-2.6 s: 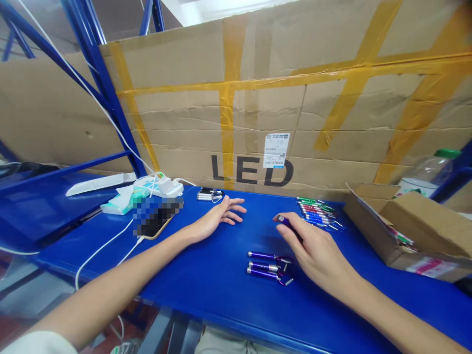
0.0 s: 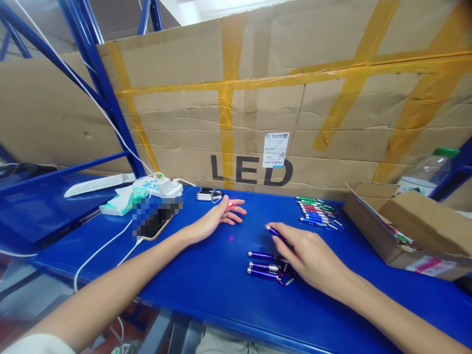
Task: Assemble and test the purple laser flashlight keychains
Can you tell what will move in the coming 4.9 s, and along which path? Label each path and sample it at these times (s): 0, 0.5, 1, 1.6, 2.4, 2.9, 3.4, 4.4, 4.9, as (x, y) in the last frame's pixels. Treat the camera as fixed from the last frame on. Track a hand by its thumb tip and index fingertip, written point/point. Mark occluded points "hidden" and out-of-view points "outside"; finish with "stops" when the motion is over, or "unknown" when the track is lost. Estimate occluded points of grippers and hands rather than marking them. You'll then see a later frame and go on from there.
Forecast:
right hand: (276, 237)/(264, 230) (276, 241)/(262, 235) (277, 238)/(267, 235) (277, 239)/(267, 235) (278, 236)/(266, 227) (280, 233)/(271, 230) (284, 229)/(271, 226) (279, 231)/(268, 223) (275, 235)/(266, 231)

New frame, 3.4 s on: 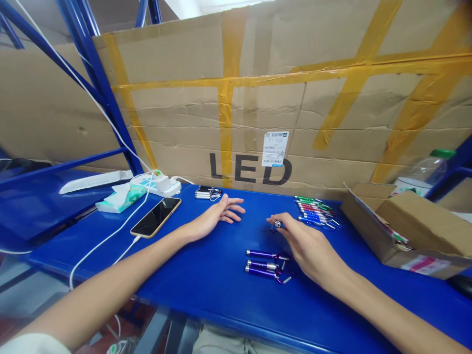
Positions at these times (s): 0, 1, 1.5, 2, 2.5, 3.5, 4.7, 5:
purple laser flashlight keychain: (278, 224) (273, 225) (271, 231) (269, 229) (266, 237) (275, 228) (273, 232) (272, 232)
left hand: (229, 191)/(245, 201) (229, 191)/(245, 201) (224, 185)/(242, 198) stops
right hand: (283, 228)/(270, 225) (277, 230)/(267, 222) (274, 234)/(265, 230) (275, 235)/(259, 222) (270, 239)/(257, 231) (276, 231)/(270, 228) (274, 235)/(267, 232) (275, 236)/(267, 232)

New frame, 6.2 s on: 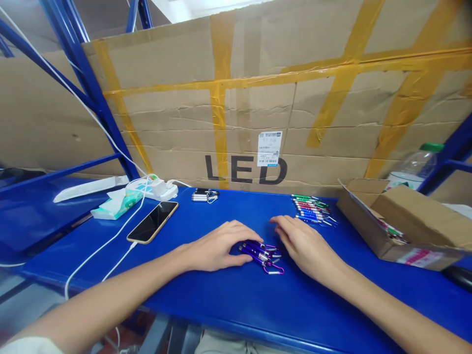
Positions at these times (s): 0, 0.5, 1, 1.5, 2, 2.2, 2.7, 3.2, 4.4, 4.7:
bunch of purple flashlight keychains: (258, 255) (223, 214) (208, 208) (206, 207) (207, 206) (207, 206) (207, 205) (215, 204) (200, 206) (200, 206)
bunch of blue flashlight keychains: (313, 217) (313, 217) (313, 217) (313, 217) (313, 217) (313, 217) (313, 217) (306, 217) (282, 225) (260, 246)
left hand: (253, 262)/(266, 245) (217, 216)/(221, 214) (197, 208)/(199, 207) (202, 208)/(201, 203) (202, 208)/(198, 198) (202, 209)/(199, 199) (200, 208)/(203, 200) (220, 208)/(222, 195) (233, 223)/(237, 208) (235, 225)/(238, 213)
right hand: (279, 228)/(270, 224) (281, 229)/(273, 227) (279, 232)/(274, 232) (280, 231)/(274, 231) (280, 231)/(275, 231) (280, 232)/(275, 231) (278, 231)/(274, 230) (324, 214)/(311, 208) (291, 228)/(286, 225) (268, 252)/(255, 240)

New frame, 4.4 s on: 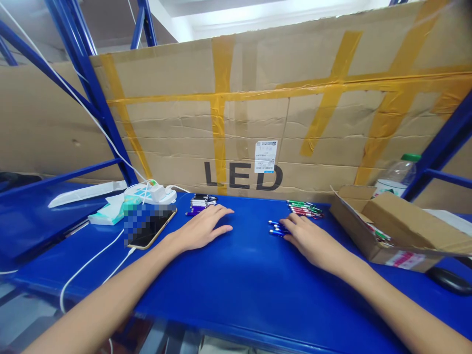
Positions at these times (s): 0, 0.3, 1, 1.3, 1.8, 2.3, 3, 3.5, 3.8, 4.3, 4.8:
bunch of blue flashlight keychains: (279, 230) (258, 250) (262, 239) (261, 237) (261, 242) (263, 241) (259, 243) stops
left hand: (232, 228)/(235, 214) (233, 230)/(237, 219) (234, 232)/(236, 227) (234, 232)/(236, 227) (235, 233)/(236, 227) (234, 232)/(236, 228) (235, 232)/(237, 228) (235, 232)/(237, 228) (236, 235)/(238, 227) (239, 239)/(242, 227) (244, 249)/(249, 233)
right hand: (287, 233)/(282, 230) (265, 256)/(253, 245) (269, 244)/(262, 236) (269, 243)/(264, 235) (266, 247)/(261, 237) (268, 247)/(264, 238) (264, 250)/(259, 241) (263, 254)/(256, 239) (264, 252)/(257, 238) (263, 251)/(257, 236) (263, 251)/(256, 243)

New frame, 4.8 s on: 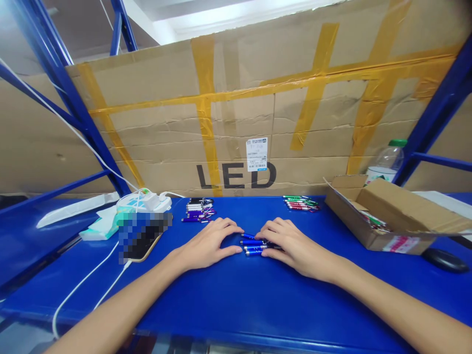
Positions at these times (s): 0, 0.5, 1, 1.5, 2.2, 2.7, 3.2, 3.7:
blue laser flashlight keychain: hidden (251, 240) (250, 245) (247, 238) (244, 235) (240, 225) (242, 232) (245, 236)
left hand: (242, 250)/(246, 233) (240, 247)/(244, 237) (250, 254)/(252, 241) (245, 241)/(242, 243) (240, 237)/(239, 237) (235, 228)/(234, 223) (240, 239)/(240, 235) (240, 240)/(246, 233)
right hand: (261, 251)/(254, 243) (264, 240)/(258, 243) (266, 235)/(255, 235) (264, 239)/(253, 236) (262, 239)/(253, 232) (266, 230)/(265, 234) (263, 230)/(263, 234) (257, 238)/(252, 234)

